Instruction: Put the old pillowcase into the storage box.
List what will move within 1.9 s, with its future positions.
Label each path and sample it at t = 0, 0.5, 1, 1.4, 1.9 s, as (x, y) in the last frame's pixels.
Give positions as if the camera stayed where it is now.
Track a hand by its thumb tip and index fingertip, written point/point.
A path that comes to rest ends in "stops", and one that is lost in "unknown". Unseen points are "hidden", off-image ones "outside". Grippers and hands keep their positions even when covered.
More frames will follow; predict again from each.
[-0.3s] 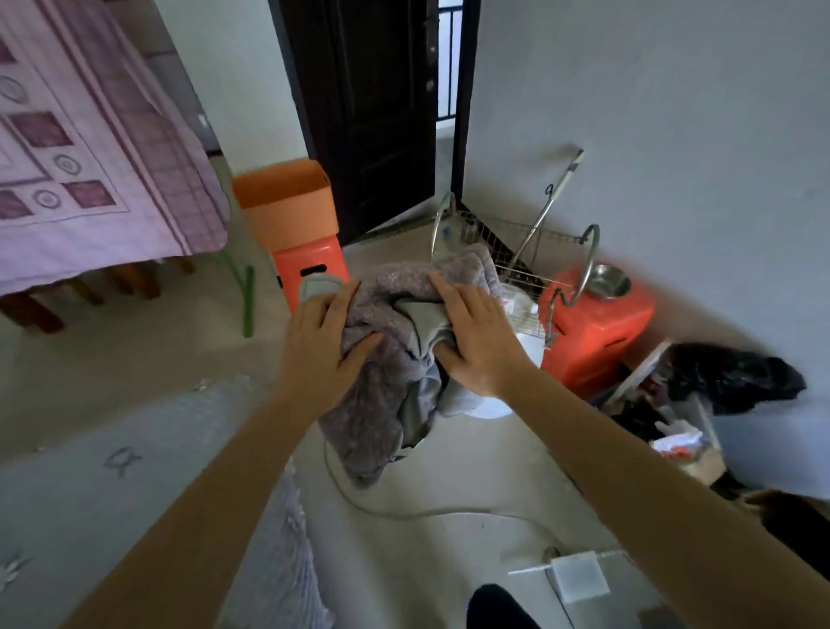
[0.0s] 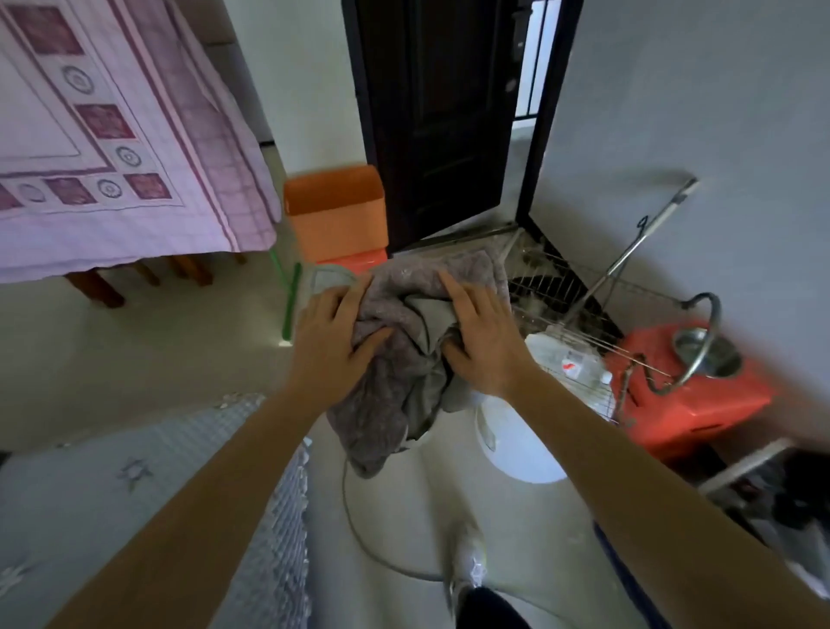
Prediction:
gray plush pillowcase: (405, 350) (317, 232) (308, 156) (326, 138) (332, 185)
left hand: (386, 327)/(364, 278) (295, 207)/(275, 186) (287, 138)/(286, 119) (300, 134)/(302, 112) (326, 199)/(315, 194)
right hand: (445, 342)/(446, 275) (338, 211)/(329, 177) (333, 151)/(329, 120) (343, 142)/(335, 116) (352, 200)/(355, 189)

